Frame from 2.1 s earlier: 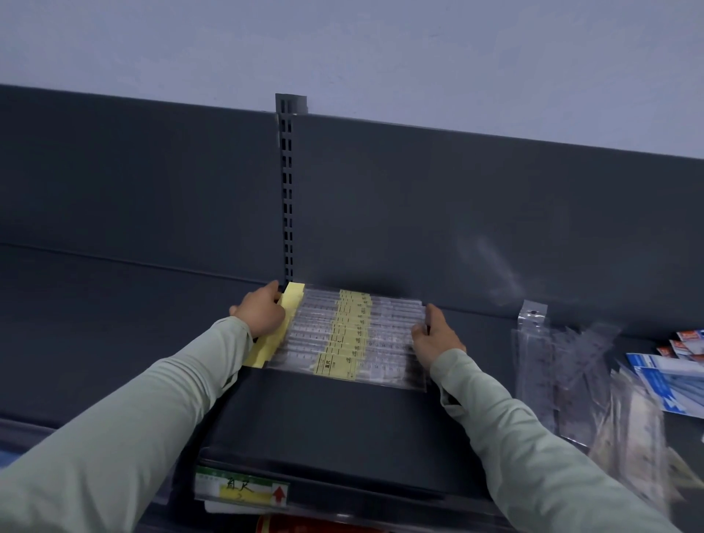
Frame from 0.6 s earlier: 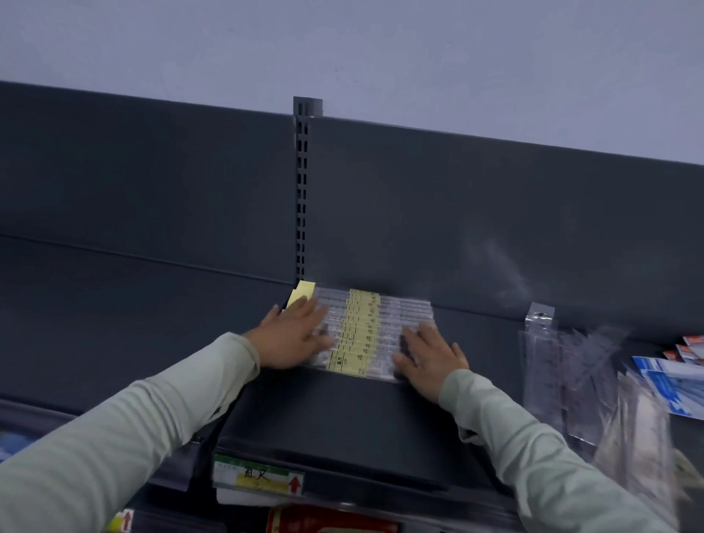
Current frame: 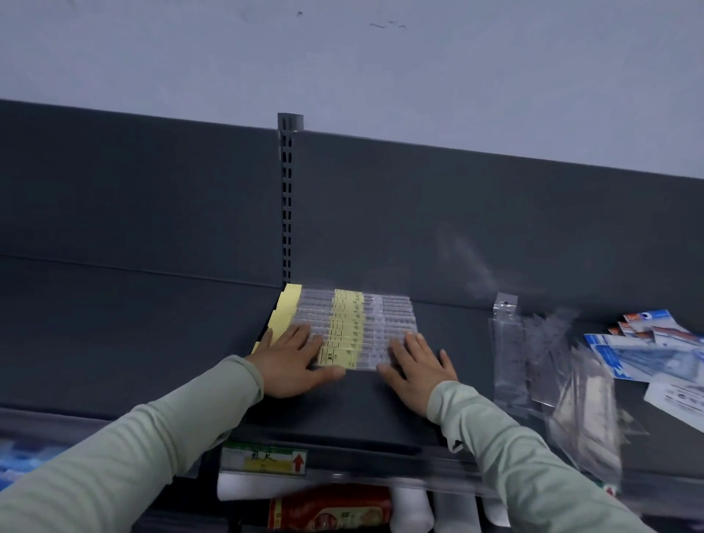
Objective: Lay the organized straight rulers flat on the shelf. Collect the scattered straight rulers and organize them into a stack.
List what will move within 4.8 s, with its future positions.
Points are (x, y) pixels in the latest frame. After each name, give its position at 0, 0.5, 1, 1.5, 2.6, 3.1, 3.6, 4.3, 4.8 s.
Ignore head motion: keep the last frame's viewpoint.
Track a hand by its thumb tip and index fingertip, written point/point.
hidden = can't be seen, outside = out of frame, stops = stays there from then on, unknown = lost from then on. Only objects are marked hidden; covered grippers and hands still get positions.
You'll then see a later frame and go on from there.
bunch of rulers in clear plastic sleeves: (581, 401) (581, 401) (597, 407) (606, 401) (654, 331) (665, 332) (670, 321) (674, 329) (663, 340)
left hand: (346, 370)/(325, 331) (421, 341)/(417, 324) (536, 377)/(494, 370) (518, 380)/(496, 373) (542, 345)/(530, 341) (548, 306)/(561, 313) (570, 319)/(578, 321) (614, 317)/(580, 329) (581, 298)/(585, 266)
right hand: (379, 364)/(390, 334) (498, 354)/(498, 324) (595, 410)/(563, 379) (585, 415)/(557, 372) (598, 339)/(584, 333) (595, 324)/(599, 331) (599, 306)/(588, 306) (594, 319)/(591, 319) (591, 310)/(559, 320)

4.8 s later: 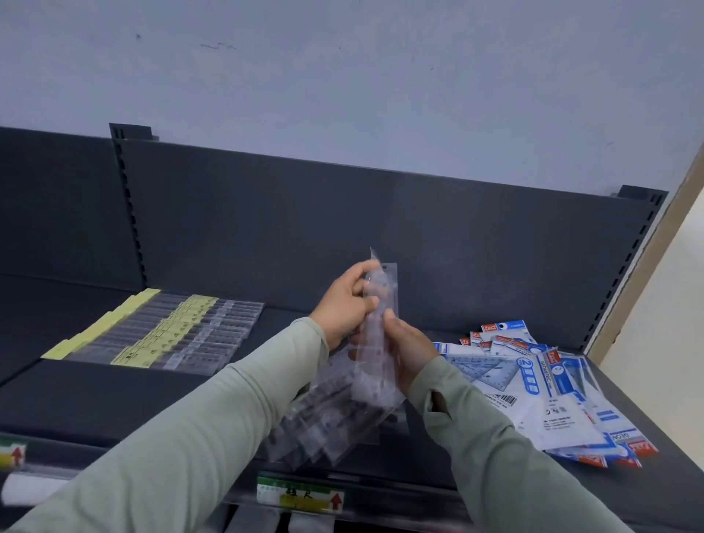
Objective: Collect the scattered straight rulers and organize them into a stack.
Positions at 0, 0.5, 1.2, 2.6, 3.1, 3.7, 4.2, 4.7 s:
bunch of rulers in clear plastic sleeves: (378, 334) (411, 337) (416, 352) (426, 350) (421, 341) (410, 332) (429, 347) (428, 351)
left hand: (372, 299)/(382, 268) (369, 336)/(369, 342) (344, 330)/(359, 329) (354, 331)/(350, 334) (362, 326)/(371, 321) (392, 338)/(378, 339) (367, 392)/(356, 366) (358, 325)/(355, 332)
right hand: (382, 311)/(361, 323) (402, 337)/(399, 327) (406, 344)/(397, 339) (408, 336)/(396, 344) (410, 315)/(386, 327) (396, 304)/(379, 318) (418, 315)/(416, 329) (414, 318)/(407, 333)

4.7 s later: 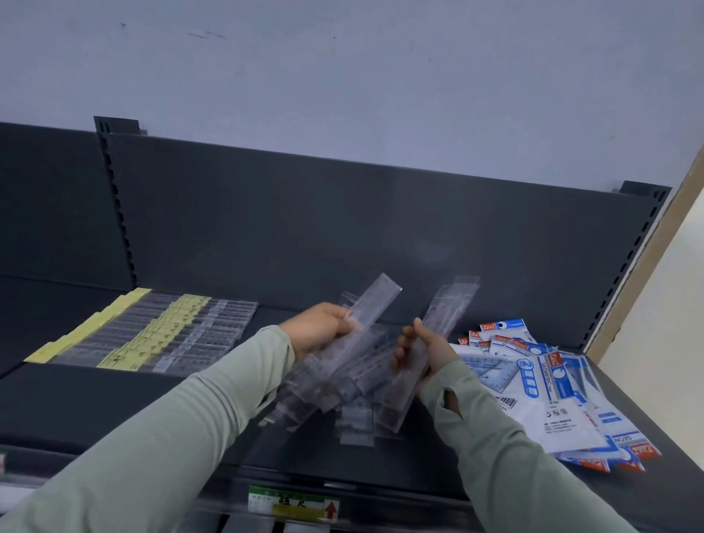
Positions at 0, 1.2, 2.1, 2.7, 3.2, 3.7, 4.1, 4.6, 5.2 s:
bunch of rulers in clear plastic sleeves: (426, 352) (418, 360) (425, 352) (429, 345) (418, 351) (419, 336) (424, 354) (423, 353) (401, 360)
left hand: (353, 326)/(350, 333) (362, 337)/(379, 338) (367, 330)/(372, 328) (361, 340)/(359, 341) (356, 319)/(358, 320) (372, 337)/(361, 354) (341, 362)/(338, 367) (300, 300)/(318, 302) (371, 315)/(384, 304)
right hand: (411, 318)/(404, 333) (396, 336)/(377, 335) (406, 306)/(392, 320) (400, 327)/(403, 325) (392, 328)/(390, 331) (401, 310)/(396, 320) (416, 331)/(395, 335) (411, 330)/(404, 325) (393, 312)/(364, 322)

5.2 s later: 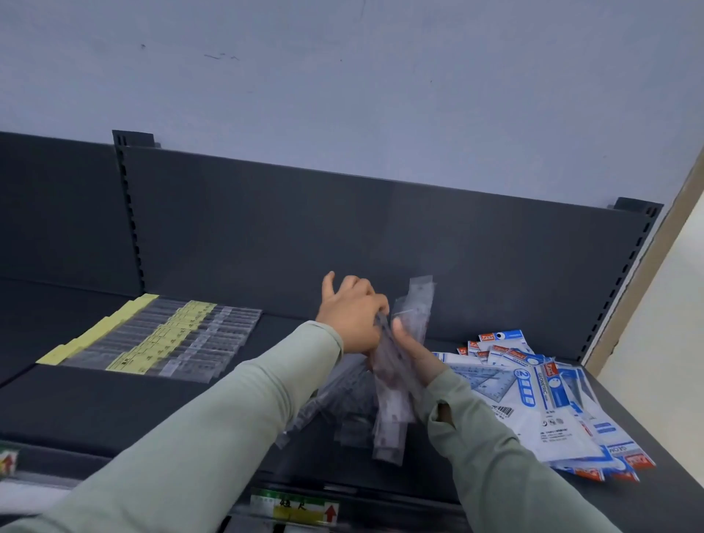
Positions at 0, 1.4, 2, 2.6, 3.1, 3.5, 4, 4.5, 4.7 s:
bunch of rulers in clear plastic sleeves: (401, 368) (405, 367) (422, 371) (422, 380) stops
left hand: (373, 323)/(386, 313) (391, 323)/(394, 329) (363, 369)/(365, 372) (358, 396)/(352, 384) (361, 381)/(352, 385) (354, 373)/(352, 363) (344, 334)/(351, 330) (347, 390)/(382, 383) (353, 384)/(379, 377)
right hand: (394, 321)/(366, 330) (392, 318)/(371, 338) (413, 342)/(392, 353) (405, 360)/(413, 368) (405, 370)/(412, 373) (401, 366)/(408, 371) (403, 370)/(409, 371) (402, 365)/(407, 371) (403, 364)/(411, 372)

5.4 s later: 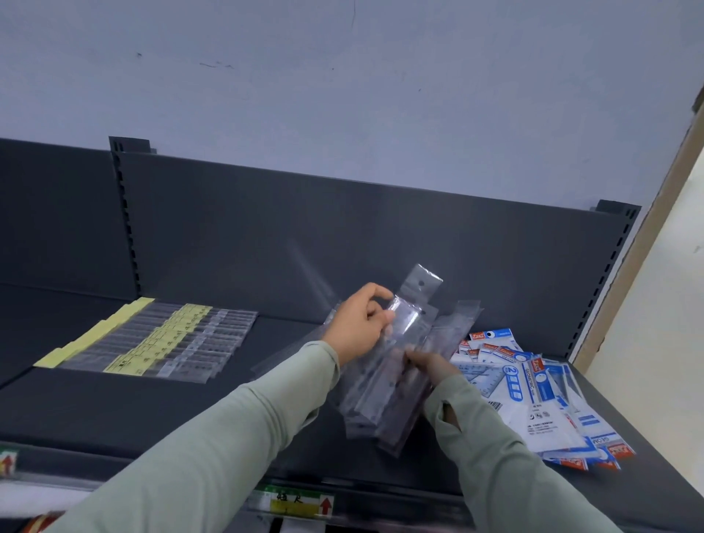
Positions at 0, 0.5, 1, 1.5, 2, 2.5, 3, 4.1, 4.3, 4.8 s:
bunch of rulers in clear plastic sleeves: (411, 375) (408, 369) (411, 367) (415, 373) (407, 370) (399, 353) (396, 355) (389, 355) (388, 356) (398, 363)
left hand: (388, 310)/(391, 302) (398, 339)/(384, 341) (406, 355)/(390, 344) (331, 369)/(304, 342) (351, 347)/(328, 331) (385, 331)/(385, 339) (386, 309)/(376, 328) (386, 312)/(393, 297) (409, 321)/(401, 308) (329, 326)/(331, 326)
right hand: (396, 358)/(402, 363) (387, 355)/(394, 356) (422, 320)/(379, 349) (395, 346)/(395, 355) (388, 339)/(387, 347) (383, 316)/(370, 324) (378, 340)/(370, 331) (369, 340)/(361, 332) (371, 349)/(360, 335) (383, 339)/(368, 340)

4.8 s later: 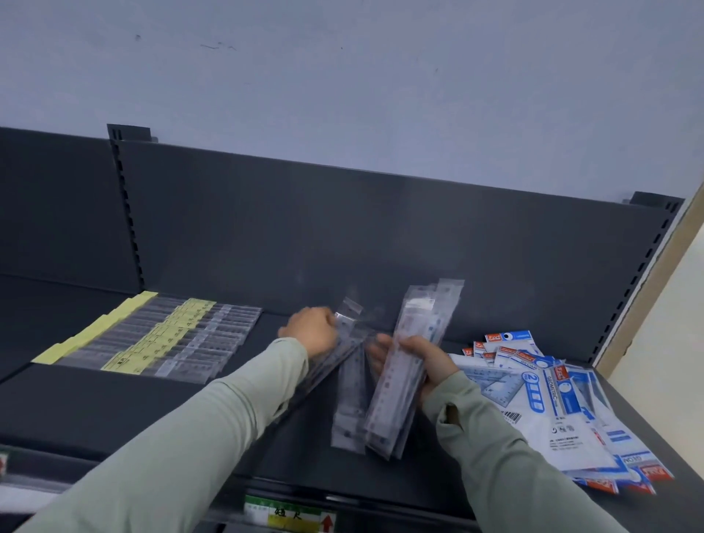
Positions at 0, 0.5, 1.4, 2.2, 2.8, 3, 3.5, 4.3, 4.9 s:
bunch of rulers in clear plastic sleeves: (408, 368) (411, 367) (413, 363) (409, 373) (402, 361) (398, 357) (402, 357) (413, 364) (407, 371)
left hand: (335, 325)/(337, 325) (343, 351)/(329, 350) (368, 313)/(371, 302) (373, 321)/(369, 308) (382, 333)/(383, 311) (401, 339)/(394, 321) (391, 343)/(398, 319) (370, 332)/(357, 314) (321, 367)/(293, 347)
right hand: (392, 342)/(375, 342) (386, 329)/(393, 340) (387, 334)/(394, 332) (396, 329)/(387, 345) (399, 324)/(379, 326) (420, 307)/(371, 324) (392, 329)/(381, 328) (397, 326)/(401, 329) (395, 329)/(397, 334)

